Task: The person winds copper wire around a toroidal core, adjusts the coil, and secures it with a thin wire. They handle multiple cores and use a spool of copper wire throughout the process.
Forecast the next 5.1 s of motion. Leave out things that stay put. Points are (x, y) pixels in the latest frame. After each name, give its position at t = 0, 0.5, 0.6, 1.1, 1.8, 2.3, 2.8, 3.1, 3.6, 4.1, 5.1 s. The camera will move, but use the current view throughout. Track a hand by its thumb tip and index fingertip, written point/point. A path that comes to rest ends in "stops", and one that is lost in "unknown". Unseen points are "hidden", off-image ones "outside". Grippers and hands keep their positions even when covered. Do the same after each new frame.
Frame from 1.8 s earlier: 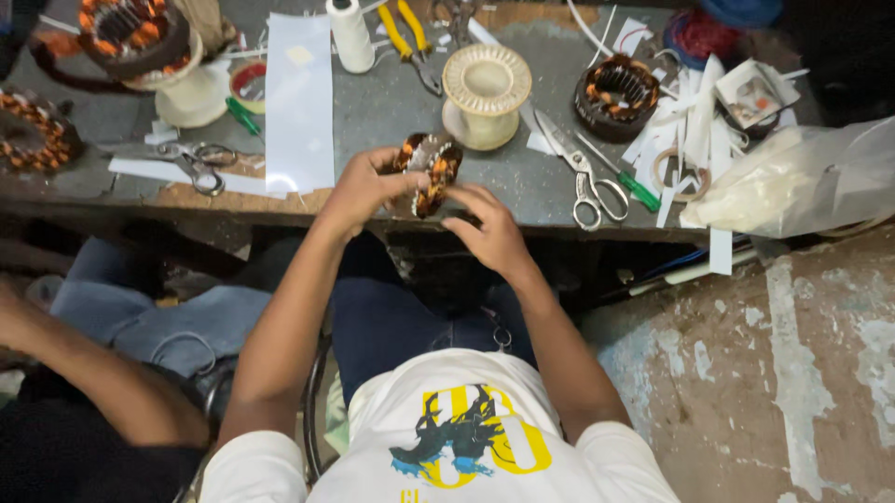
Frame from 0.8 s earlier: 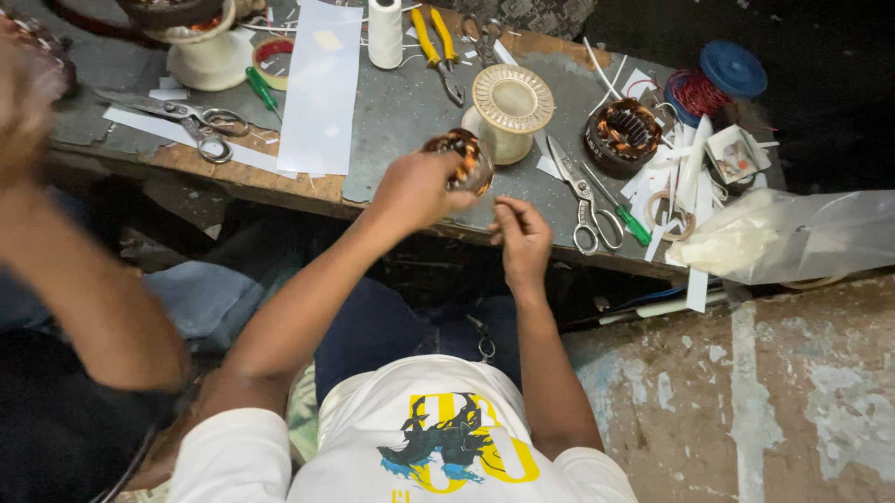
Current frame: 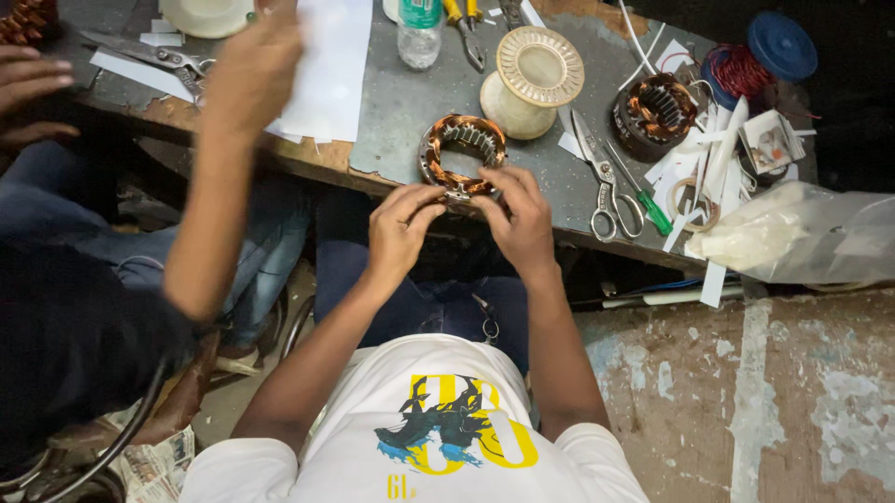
left hand: (440, 207)/(437, 187) (480, 219)/(484, 207) (473, 222)/(476, 211) (439, 233)/(441, 221) (434, 204)/(435, 187) (433, 200)/(435, 180) (435, 194)/(446, 175) (438, 190)/(429, 157) (439, 186)/(442, 167) (434, 188)/(447, 174) (440, 189)/(457, 178)
right hand: (472, 199)/(482, 166) (489, 210)/(491, 165) (487, 207)/(484, 166) (447, 213)/(436, 190) (461, 203)/(461, 191) (450, 213)/(451, 189) (458, 202)/(462, 189) (465, 195)/(467, 184) (457, 201)/(460, 184) (452, 197)/(456, 184) (464, 188)/(472, 172)

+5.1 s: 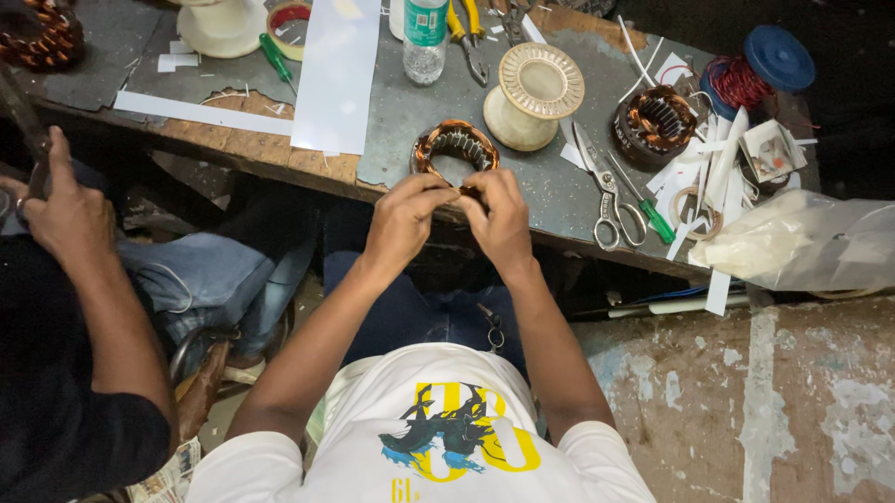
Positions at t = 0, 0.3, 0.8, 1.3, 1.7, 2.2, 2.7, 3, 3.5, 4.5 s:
small copper-wound stator ring: (454, 159) (456, 158) (454, 161) (453, 164) (464, 161) (464, 166) (637, 14) (614, 39) (566, 47) (566, 47)
cream plastic spool: (534, 95) (534, 95) (534, 95) (534, 95) (534, 95) (534, 95) (534, 95) (534, 95) (478, 104) (434, 126)
steel scissors: (28, 133) (28, 133) (28, 133) (28, 133) (28, 133) (28, 133) (28, 133) (28, 133) (28, 133) (120, 77)
left hand: (437, 198)/(453, 187) (448, 210)/(463, 189) (442, 203)/(452, 187) (406, 174)/(418, 153) (431, 185)/(440, 178) (420, 134)/(400, 84) (411, 123)/(393, 82) (410, 118)/(395, 74) (400, 127)/(394, 100) (210, 115)/(162, 91)
right hand: (461, 196)/(468, 181) (464, 196)/(466, 175) (465, 199)/(466, 180) (455, 214)/(461, 178) (443, 207)/(453, 181) (464, 225)/(465, 192) (627, 77)/(643, 38) (590, 72)/(597, 59) (515, 120)/(498, 93) (483, 155)/(504, 116)

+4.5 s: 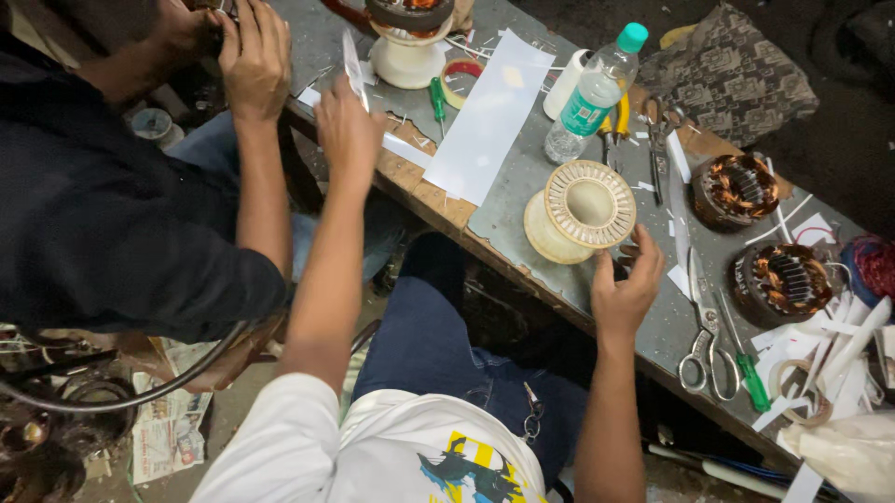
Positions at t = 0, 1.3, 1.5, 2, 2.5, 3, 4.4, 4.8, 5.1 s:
cream plastic spool: (579, 211) (576, 209) (579, 233) (578, 237) (577, 235) (639, 189) stops
large stator with loose copper coils: (410, 10) outside outside outside outside outside outside outside outside
steel scissors: (355, 81) (440, 122) stops
bunch of small white paper pieces: hidden hidden hidden (354, 60) (354, 60) (354, 60) (354, 60) (370, 64) (380, 67)
right hand: (603, 250)/(643, 225) (593, 254)/(612, 234) (605, 260)/(610, 248) (611, 279)/(610, 262) (573, 270)/(580, 256) (491, 143)/(486, 104) (426, 104)/(425, 101) (387, 92)/(388, 68) (376, 76)/(379, 50)

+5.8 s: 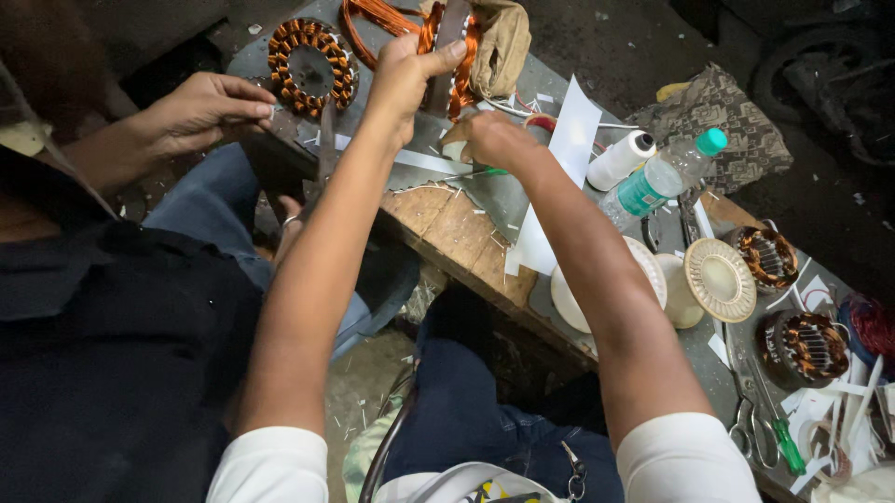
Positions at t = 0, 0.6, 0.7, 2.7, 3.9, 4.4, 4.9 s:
cream plastic spool: (705, 282) (705, 282) (705, 282) (705, 282) (730, 261) (518, 129) (510, 144)
large stator with loose copper coils: (447, 59) (444, 65) (445, 71) (444, 101) (457, 83) (437, 77) (444, 77)
bunch of small white paper pieces: (454, 148) (452, 150) (456, 152) (670, 354) stops
left hand: (461, 48)/(459, 48) (459, 59)/(456, 58) (457, 60)/(455, 59) (448, 80)/(447, 64) (461, 61)/(438, 60) (446, 57)/(440, 57) (460, 78)/(457, 73)
right hand: (463, 158)/(440, 141) (462, 166)/(458, 138) (461, 165)/(457, 140) (455, 153)/(453, 143) (741, 269)/(754, 232) (535, 124)/(531, 90) (478, 56)/(458, 80)

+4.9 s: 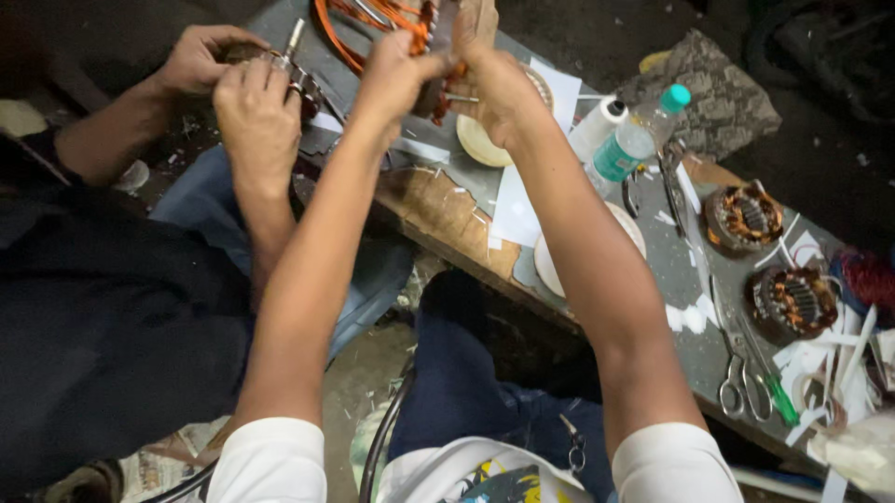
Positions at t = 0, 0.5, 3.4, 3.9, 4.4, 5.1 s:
large stator with loose copper coils: (434, 56) (478, 53) hidden hidden outside (729, 242)
left hand: (450, 56)/(447, 51) outside unknown
right hand: (467, 32)/(448, 58) (491, 28)/(482, 28) unknown

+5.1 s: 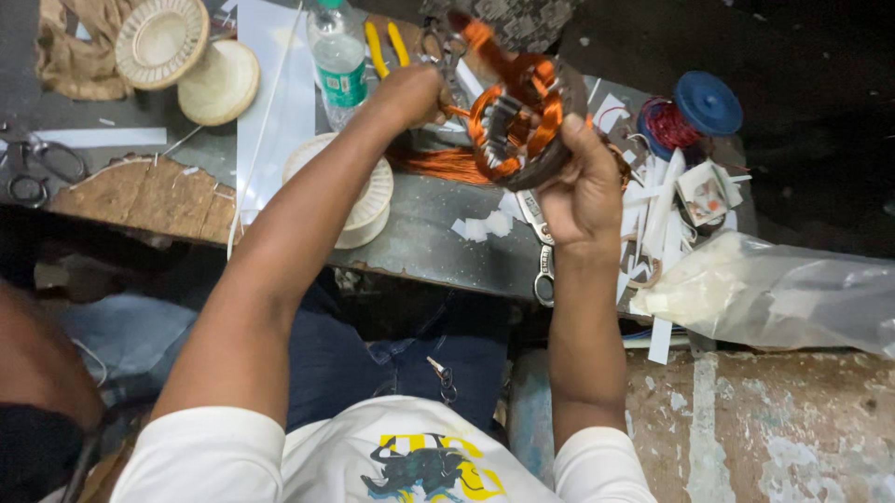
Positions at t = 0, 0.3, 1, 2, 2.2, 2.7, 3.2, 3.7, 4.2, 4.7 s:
white plastic spool: (340, 190) (340, 190) (306, 180) (416, 266) stops
large stator with loose copper coils: (529, 122) (537, 102) (514, 109) (454, 209) (448, 211) (444, 200) (447, 209) (421, 255) (423, 250) (448, 259)
left hand: (437, 120)/(440, 105) (429, 122)/(424, 101) (291, 213)/(304, 187) (352, 273)/(352, 249) (381, 295)/(379, 272) (405, 196)/(384, 120) (424, 257)/(409, 189) (396, 309)/(369, 283) (386, 313)/(364, 264) (420, 232)/(476, 205)
right hand: (574, 121)/(553, 99) (587, 93)/(563, 87) (563, 104)/(547, 99) (507, 225)/(482, 202) (491, 234)/(472, 204) (428, 275)/(442, 235) (462, 267)/(465, 233) (486, 273)/(490, 258) (443, 302)/(455, 265) (452, 288)/(434, 265)

